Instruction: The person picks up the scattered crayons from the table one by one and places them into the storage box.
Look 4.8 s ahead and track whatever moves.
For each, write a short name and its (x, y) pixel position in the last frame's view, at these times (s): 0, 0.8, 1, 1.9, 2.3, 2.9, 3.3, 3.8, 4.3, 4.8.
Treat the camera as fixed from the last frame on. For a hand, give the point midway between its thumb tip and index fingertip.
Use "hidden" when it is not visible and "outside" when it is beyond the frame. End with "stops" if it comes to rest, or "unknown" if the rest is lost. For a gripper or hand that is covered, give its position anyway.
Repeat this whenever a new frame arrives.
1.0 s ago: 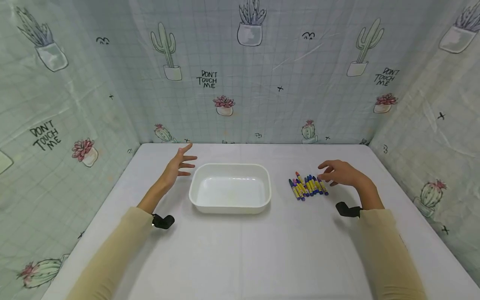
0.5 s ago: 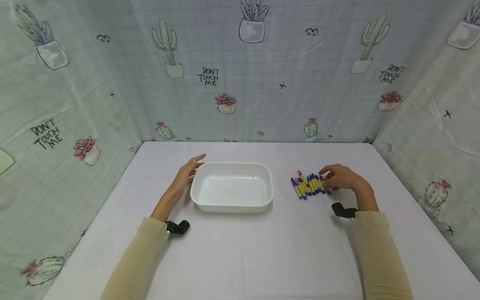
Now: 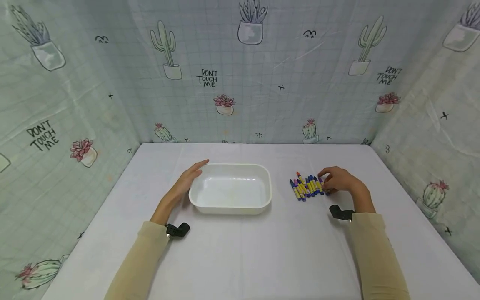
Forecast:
purple crayon with yellow wrapper: (324, 185) (322, 180) (319, 179) (300, 172) (291, 168) (271, 164) (253, 166) (233, 174) (223, 183) (225, 191)
right hand: (320, 183) (317, 178) (315, 176) (296, 170) (285, 165) (264, 161) (246, 165) (225, 174) (216, 183) (219, 192)

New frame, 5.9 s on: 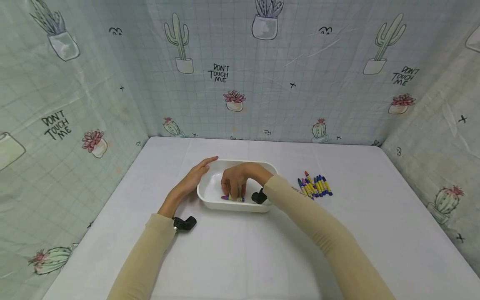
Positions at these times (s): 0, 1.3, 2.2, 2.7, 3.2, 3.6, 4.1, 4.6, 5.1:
right hand: (229, 198) (255, 175) (300, 170) (310, 170) (320, 175) (325, 179) (325, 182) (325, 181) (325, 178)

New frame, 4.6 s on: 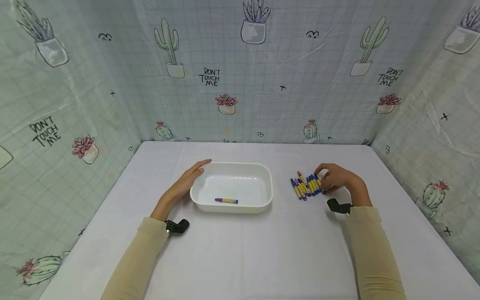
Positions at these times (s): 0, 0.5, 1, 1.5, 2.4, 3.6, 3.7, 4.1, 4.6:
dark blue crayon with yellow wrapper: (320, 184) (321, 179) (318, 177) (312, 176) (297, 169) (254, 172) (251, 173) (240, 178) (232, 189)
right hand: (316, 181) (317, 178) (313, 174) (308, 172) (292, 168) (249, 172) (244, 172) (234, 178) (226, 190)

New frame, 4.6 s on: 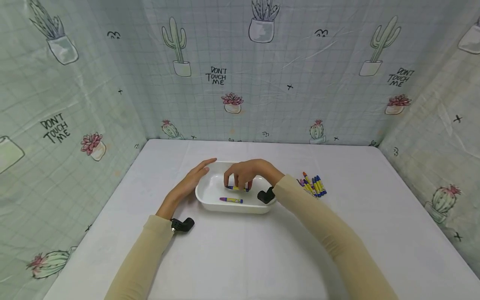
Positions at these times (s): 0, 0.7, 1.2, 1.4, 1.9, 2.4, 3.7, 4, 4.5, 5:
dark blue crayon with yellow wrapper: (237, 188) (234, 196) stops
right hand: (231, 189) (229, 196) (230, 199) (231, 198) (235, 188) (248, 176) (305, 174) (313, 176) (318, 178) (319, 180)

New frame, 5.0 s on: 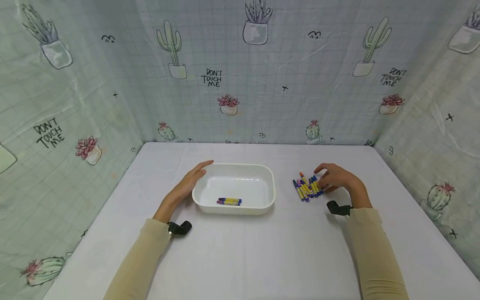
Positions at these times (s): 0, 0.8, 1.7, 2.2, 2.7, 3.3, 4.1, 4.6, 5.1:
blue crayon with yellow wrapper: (319, 185) (319, 184) (318, 179) (313, 176) (304, 175) (285, 168) (256, 169) (248, 175) (241, 180)
right hand: (315, 180) (315, 181) (315, 176) (310, 173) (300, 172) (280, 166) (250, 168) (242, 174) (236, 181)

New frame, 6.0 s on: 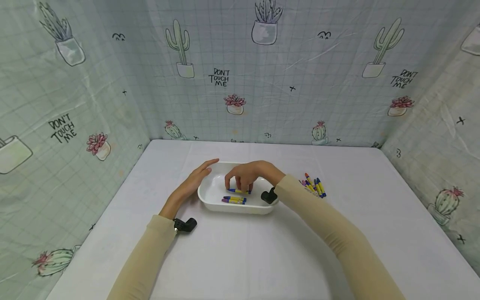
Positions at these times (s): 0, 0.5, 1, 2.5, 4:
right hand: (234, 191) (232, 194) (231, 196) (243, 179) (314, 173)

